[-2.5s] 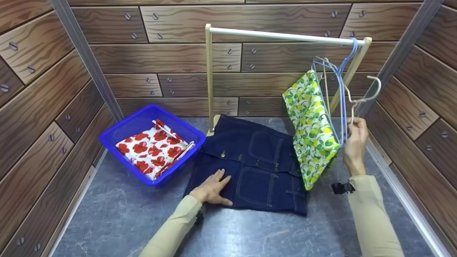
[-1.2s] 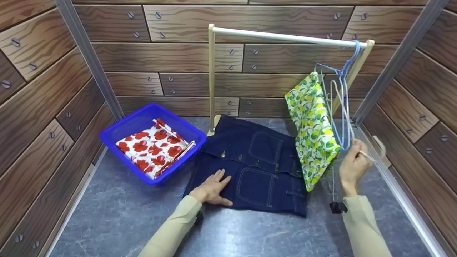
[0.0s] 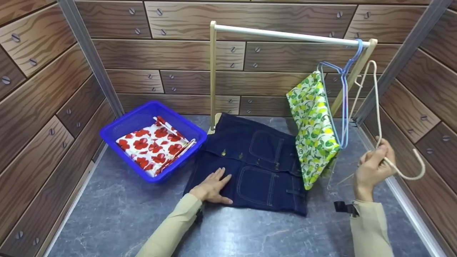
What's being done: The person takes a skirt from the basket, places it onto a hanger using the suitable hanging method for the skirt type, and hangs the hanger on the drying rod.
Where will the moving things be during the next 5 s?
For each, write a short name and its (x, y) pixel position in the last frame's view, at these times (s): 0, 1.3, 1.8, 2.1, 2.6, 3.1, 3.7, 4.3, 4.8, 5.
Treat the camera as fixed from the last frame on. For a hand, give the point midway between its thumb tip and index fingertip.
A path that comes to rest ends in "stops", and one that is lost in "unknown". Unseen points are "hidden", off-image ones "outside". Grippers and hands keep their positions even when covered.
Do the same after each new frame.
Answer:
white clothes hanger: (371, 132) (321, 120) (296, 127) (285, 125) (294, 120) (301, 128) (307, 137) (314, 137) (318, 137) (318, 137)
lemon-print skirt with blue hanger: (313, 128) (310, 122) (310, 120) (310, 120) (319, 116) (317, 114) (318, 118) (320, 116) stops
right hand: (381, 145) (339, 130) (314, 128) (305, 127) (305, 127) (307, 131) (314, 130) (320, 128) (321, 133) (320, 136)

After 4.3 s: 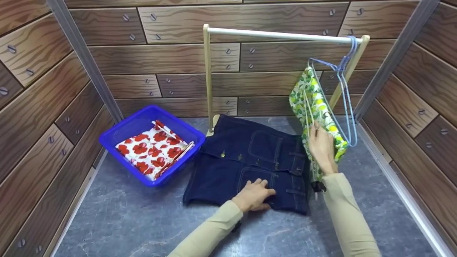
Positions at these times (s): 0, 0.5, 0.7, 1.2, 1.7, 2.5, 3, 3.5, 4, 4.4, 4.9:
white clothes hanger: (312, 136) (316, 135) (316, 135) (314, 141) (313, 141) (302, 152) (301, 157) (300, 158) stops
dark blue denim skirt: (248, 164) (248, 164) (249, 164) (241, 157) (239, 156) (244, 161) stops
left hand: (278, 202) (292, 199) (293, 195) (261, 155) (247, 140) (287, 178) (291, 188) (295, 194) (299, 195) stops
right hand: (317, 126) (318, 131) (317, 134) (318, 134) (317, 134) (307, 137) (304, 144) (304, 144) stops

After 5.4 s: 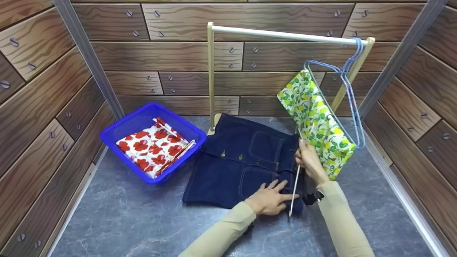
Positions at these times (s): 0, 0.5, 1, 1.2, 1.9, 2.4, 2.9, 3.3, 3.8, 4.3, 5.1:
white clothes hanger: (298, 163) (298, 163) (293, 163) (292, 165) (277, 164) (272, 169) (267, 167) (262, 166) (261, 162) (248, 157) (239, 155)
left hand: (297, 201) (294, 194) (296, 199) (295, 195) (282, 164) (276, 160) (271, 155) (267, 154) (266, 151) (254, 146) (249, 143)
right hand: (304, 147) (304, 146) (298, 146) (298, 147) (292, 163) (293, 165) (294, 160) (292, 157) (280, 152) (286, 142) (293, 146)

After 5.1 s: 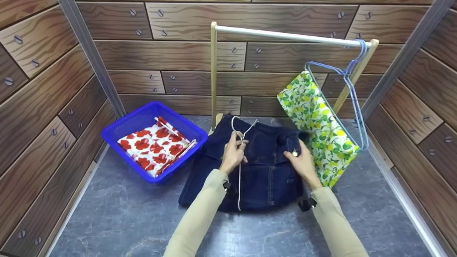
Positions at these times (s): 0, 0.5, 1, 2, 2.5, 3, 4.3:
white clothes hanger: (241, 156) (242, 157) (245, 155) (246, 148) (242, 140) (242, 141) (249, 133)
left hand: (250, 144) (253, 144) (258, 144) (259, 135) (255, 125) (254, 129) (255, 116)
right hand: (294, 147) (298, 158) (296, 158) (290, 156) (290, 160) (287, 160) (256, 171)

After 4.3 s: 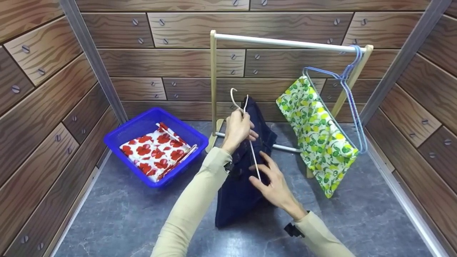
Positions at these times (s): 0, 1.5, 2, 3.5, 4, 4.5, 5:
white clothes hanger: (249, 137) (273, 119) (283, 114) (314, 99) (321, 95) (328, 95) (330, 96)
dark blue denim skirt: (245, 164) (253, 154) (260, 147) (286, 127) (293, 126) (300, 127) (303, 130)
lemon-print skirt with blue hanger: (317, 132) (317, 132) (317, 132) (317, 132) (320, 117) (324, 113) (325, 115)
left hand: (255, 121) (263, 151) (270, 175) (276, 181) (282, 179) (286, 177) (286, 177)
right hand: (257, 175) (278, 165) (283, 162) (306, 142) (315, 131) (320, 126) (320, 126)

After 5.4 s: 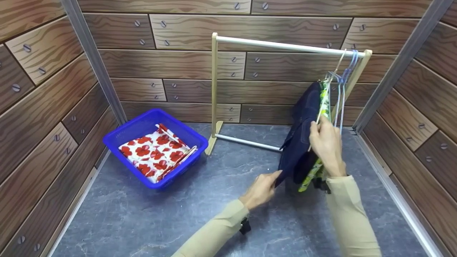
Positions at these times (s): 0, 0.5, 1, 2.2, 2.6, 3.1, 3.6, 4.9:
lemon-print skirt with blue hanger: (323, 116) (323, 125) (324, 126) (322, 133) stops
left hand: (285, 179) (286, 179) (287, 180) (289, 190) (282, 181) (256, 171) (220, 160) (194, 162)
right hand: (317, 127) (320, 123) (323, 124) (336, 117) (339, 110) (341, 106) (341, 103) (345, 102)

